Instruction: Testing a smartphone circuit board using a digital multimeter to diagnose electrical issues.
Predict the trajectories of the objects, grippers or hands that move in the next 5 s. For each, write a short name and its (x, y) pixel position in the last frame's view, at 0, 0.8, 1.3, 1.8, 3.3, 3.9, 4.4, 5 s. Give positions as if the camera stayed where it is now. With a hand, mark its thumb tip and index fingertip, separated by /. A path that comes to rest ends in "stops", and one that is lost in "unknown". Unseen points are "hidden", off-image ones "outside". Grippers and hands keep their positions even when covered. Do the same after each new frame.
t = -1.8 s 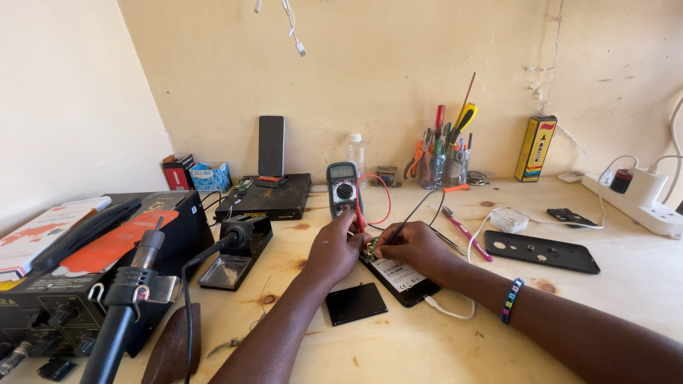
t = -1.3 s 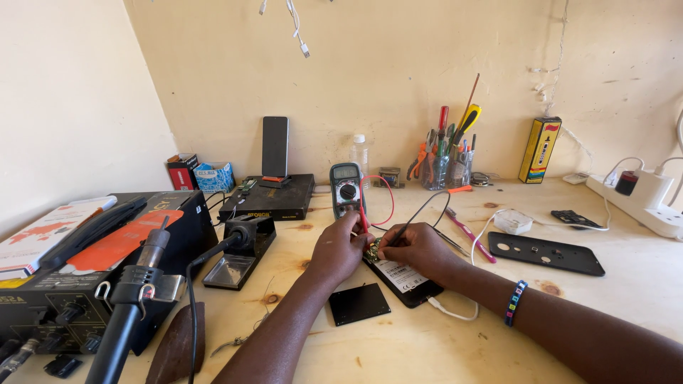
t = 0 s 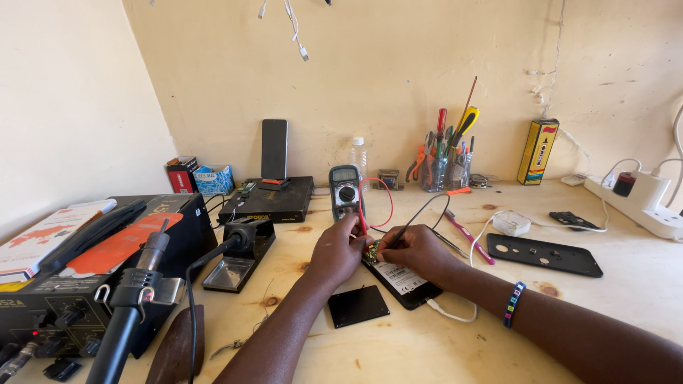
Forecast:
red multimeter probe: (363, 224) (362, 223) (359, 222) (359, 222) (360, 222) (354, 216) (349, 213) (371, 211)
black multimeter probe: (398, 236) (398, 235) (412, 220) (412, 221) (408, 224) (408, 221) (407, 221) (406, 210)
left hand: (369, 238)/(367, 228) (368, 238)/(366, 228) (367, 235)/(363, 227) (368, 236)/(364, 227) (369, 235)/(364, 225) (361, 226)/(359, 217) (357, 222)/(351, 216) (371, 222)/(369, 205)
right hand: (380, 259)/(377, 252) (377, 258)/(378, 253) (404, 216)/(401, 225) (403, 217)/(400, 226) (400, 220)/(398, 228) (397, 219)/(396, 231) (391, 228)/(394, 234) (393, 211)/(390, 240)

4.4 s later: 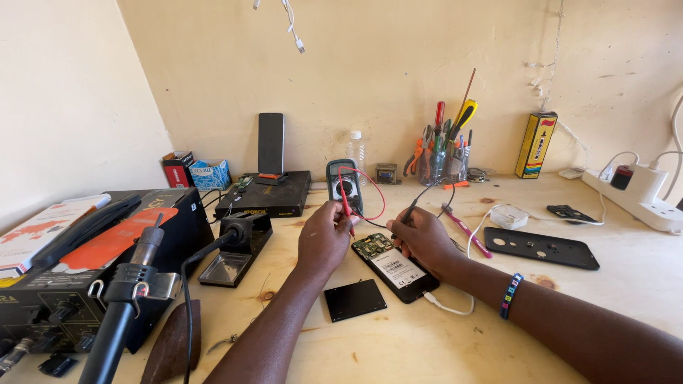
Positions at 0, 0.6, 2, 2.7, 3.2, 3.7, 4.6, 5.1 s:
opened smartphone with exposed circuit board: (396, 269) (396, 269) (396, 269) (386, 265) (380, 251) (342, 218) (347, 210) (348, 201)
red multimeter probe: (347, 208) (369, 205) hidden (426, 219) stops
black multimeter probe: (406, 217) (405, 205) hidden (430, 222) stops
white charging cable: (468, 245) (468, 245) (468, 245) (468, 245) (468, 245) (454, 217) (467, 207) (454, 185)
left hand: (355, 218)/(349, 212) (369, 217)/(366, 200) (349, 239)/(356, 242) (352, 241)/(354, 242) (355, 215)/(352, 230) (313, 198)/(316, 211) (311, 198)/(309, 209) (311, 193)/(313, 200)
right hand: (389, 224)/(392, 229) (391, 206)/(388, 235) (394, 222)/(395, 218) (399, 255)/(398, 250) (393, 239)/(390, 230) (377, 225)/(384, 217) (389, 219)/(391, 216) (461, 149)/(455, 143)

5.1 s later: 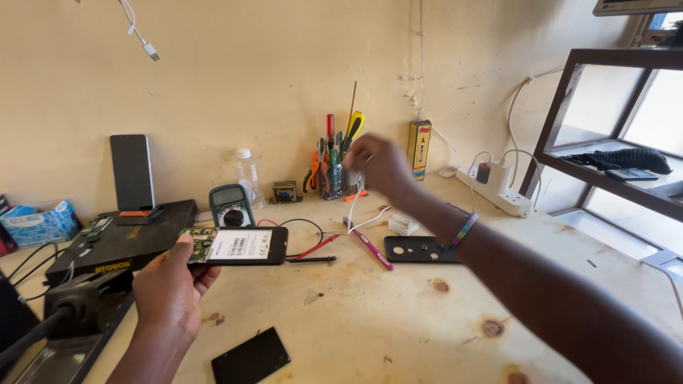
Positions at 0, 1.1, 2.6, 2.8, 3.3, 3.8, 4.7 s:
opened smartphone with exposed circuit board: (235, 245) (253, 258) (269, 265) (272, 276) (283, 266) (285, 268) (293, 272)
white charging cable: (353, 209) (450, 206) (465, 190) stops
left hand: (188, 237)/(193, 246) (209, 240)/(214, 258) (256, 213)/(255, 226) (263, 218)/(262, 230) (234, 217)/(296, 217) (243, 215)/(291, 215) (258, 218)/(300, 228)
right hand: (356, 167)/(349, 162) (454, 190)/(444, 194) (305, 227)/(295, 233) (283, 262)/(276, 256) (299, 256)/(290, 245) (303, 245)/(310, 235) (312, 243)/(311, 240)

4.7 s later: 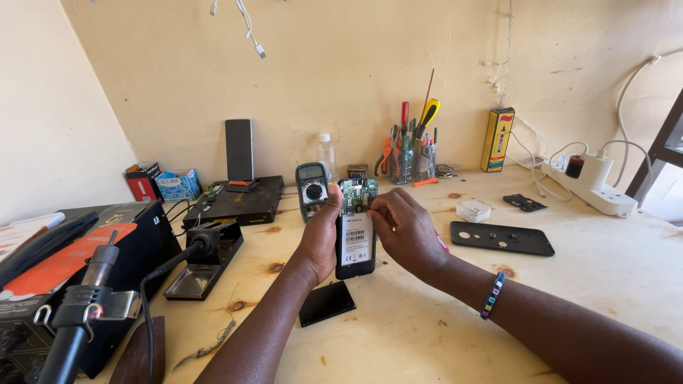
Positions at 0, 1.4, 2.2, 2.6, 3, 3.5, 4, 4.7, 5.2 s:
left hand: (331, 185)/(365, 198) (338, 184)/(369, 198) (340, 185)/(372, 199) (340, 185)/(373, 200) (323, 185)/(359, 197) (324, 186)/(365, 198) (321, 186)/(356, 201) (318, 177)/(358, 191) (333, 182)/(380, 197)
right hand: (374, 210)/(373, 207) (375, 213)/(374, 209) (376, 213)/(378, 209) (377, 215)/(378, 211) (371, 220)/(370, 215) (363, 223)/(359, 222) (357, 230)/(351, 222) (349, 238)/(342, 211) (352, 226)/(350, 208)

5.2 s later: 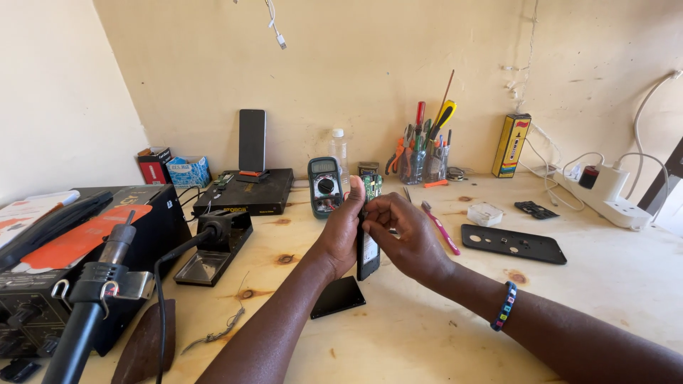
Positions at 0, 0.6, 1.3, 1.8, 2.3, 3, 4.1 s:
left hand: (349, 178)/(395, 197) (356, 188)/(399, 211) (356, 191)/(401, 211) (354, 193)/(399, 212) (355, 193)/(399, 213) (355, 195)/(396, 215) (338, 178)/(377, 196)

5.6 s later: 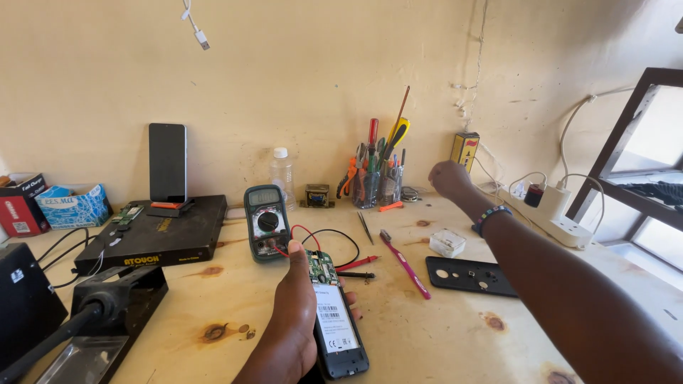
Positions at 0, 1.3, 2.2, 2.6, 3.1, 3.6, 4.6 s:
opened smartphone with exposed circuit board: (332, 314) (313, 284) (332, 302) (332, 300) (334, 301) (335, 301) (338, 305)
left hand: (290, 242)/(335, 275) (263, 217)/(318, 222) (294, 236)/(333, 242) (296, 233)/(339, 241) (300, 232)/(340, 244) (306, 236)/(334, 236) (306, 233)/(354, 245)
right hand: (437, 178)/(428, 183) (391, 307)/(375, 294) (352, 302)/(326, 282) (358, 303)/(330, 284) (360, 302)/(330, 284) (353, 291)/(330, 285) (399, 251)/(379, 235)

